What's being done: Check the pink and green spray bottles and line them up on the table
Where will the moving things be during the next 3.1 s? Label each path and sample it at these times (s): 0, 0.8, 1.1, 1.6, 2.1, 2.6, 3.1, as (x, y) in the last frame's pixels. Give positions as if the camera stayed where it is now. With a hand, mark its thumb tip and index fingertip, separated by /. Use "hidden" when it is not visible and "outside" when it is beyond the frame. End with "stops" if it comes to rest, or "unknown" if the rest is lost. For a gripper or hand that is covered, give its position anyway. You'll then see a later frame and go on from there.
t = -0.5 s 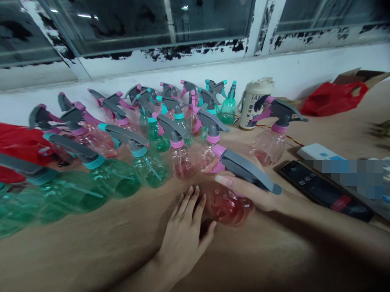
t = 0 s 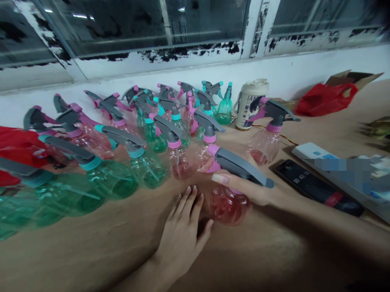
pink spray bottle: (230, 193) (231, 194) (240, 188) (245, 153) (234, 143) (236, 140) (236, 140)
pink spray bottle: (266, 140) (266, 140) (266, 140) (266, 140) (266, 140) (276, 134) (271, 136)
left hand: (209, 220)/(203, 197) (207, 218)/(203, 196) (208, 217)/(203, 196) (207, 216)/(204, 195) (208, 217)/(205, 194) (214, 216)/(213, 195) (236, 217)/(239, 199)
right hand: (211, 181)/(211, 178) (228, 210)/(224, 171) (242, 193)/(244, 175) (244, 145)/(248, 139) (234, 136)/(239, 136) (263, 145)/(257, 141) (264, 126)/(261, 126)

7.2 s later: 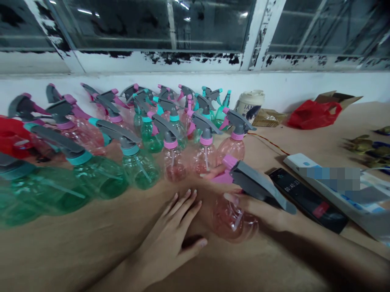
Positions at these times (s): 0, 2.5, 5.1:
pink spray bottle: (238, 207) (230, 203) (228, 204)
right hand: (225, 194)/(227, 198) (214, 191)/(223, 190) (214, 189)/(213, 190)

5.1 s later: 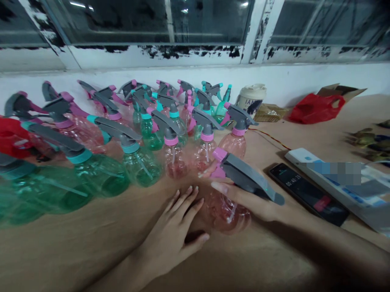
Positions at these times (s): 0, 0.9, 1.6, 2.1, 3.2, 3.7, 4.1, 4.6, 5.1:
pink spray bottle: (230, 200) (234, 202) (279, 163) (269, 136) (261, 140) stops
left hand: (207, 237)/(204, 202) (205, 234)/(203, 202) (205, 226)/(207, 199) (224, 225)/(229, 203) (221, 229)/(225, 205) (199, 253)/(204, 224) (182, 263)/(189, 231) (210, 239)/(213, 210) (214, 234)/(217, 206)
right hand: (216, 186)/(215, 186) (221, 223)/(218, 185) (285, 157)/(277, 152) (273, 123)/(270, 124) (266, 138)/(265, 127) (276, 190)/(271, 175) (340, 246)/(357, 219) (314, 223)/(345, 211) (300, 214)/(320, 190)

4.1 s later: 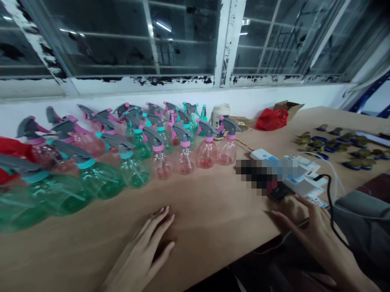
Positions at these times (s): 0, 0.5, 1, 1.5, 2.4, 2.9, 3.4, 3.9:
left hand: (168, 241)/(173, 215) (191, 223)/(193, 200) (194, 219)/(196, 197) (194, 220)/(196, 197) (78, 266)/(93, 232) outside outside outside
right hand: (277, 212)/(290, 194) (267, 202)/(288, 192) (257, 197)/(269, 178) (257, 194)/(264, 178) (153, 244)/(147, 238) outside outside outside

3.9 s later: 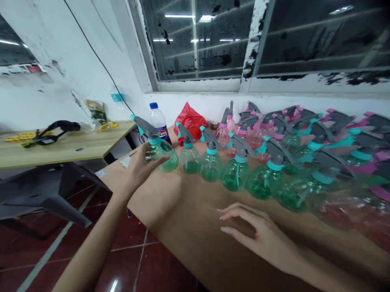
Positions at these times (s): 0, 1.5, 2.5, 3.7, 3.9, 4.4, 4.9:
green spray bottle: (162, 151) outside outside outside outside outside outside
left hand: (168, 156)/(158, 146) outside outside outside outside outside outside
right hand: (226, 230)/(224, 224) outside outside/(373, 252) outside/(373, 252) outside/(372, 253) outside/(374, 252) outside/(378, 252)

